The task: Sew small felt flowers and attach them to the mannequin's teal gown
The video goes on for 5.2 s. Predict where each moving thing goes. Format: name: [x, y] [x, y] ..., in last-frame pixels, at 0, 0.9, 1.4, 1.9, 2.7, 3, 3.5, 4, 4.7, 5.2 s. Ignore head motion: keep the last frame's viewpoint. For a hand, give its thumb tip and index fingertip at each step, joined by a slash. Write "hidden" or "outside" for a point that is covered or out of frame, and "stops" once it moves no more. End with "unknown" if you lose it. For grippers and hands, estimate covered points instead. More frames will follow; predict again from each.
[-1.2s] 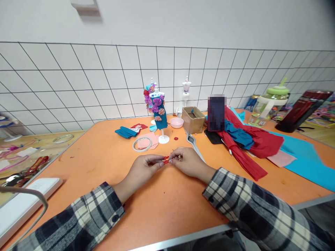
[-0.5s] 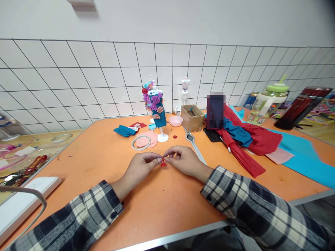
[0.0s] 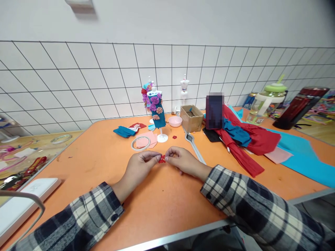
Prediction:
small red felt flower: [162, 160] [164, 162] [167, 170] [168, 169] [169, 169] [168, 169] [169, 169] [169, 169] [167, 169] [163, 156]
left hand: [161, 157]/[162, 157] [164, 162]/[163, 164] [163, 166]/[164, 163] [164, 168]/[166, 169] [164, 168]/[166, 170] [166, 167]/[167, 167] [168, 169]/[167, 171] [165, 169]/[166, 171] [163, 164]/[164, 165] [165, 158]/[164, 155]
right hand: [164, 159]/[164, 159] [164, 162]/[167, 161] [167, 169]/[168, 165] [171, 164]/[168, 165] [171, 166]/[170, 167] [171, 166]/[171, 168] [171, 167]/[171, 168] [172, 166]/[171, 167] [170, 166]/[168, 167] [163, 156]/[164, 157]

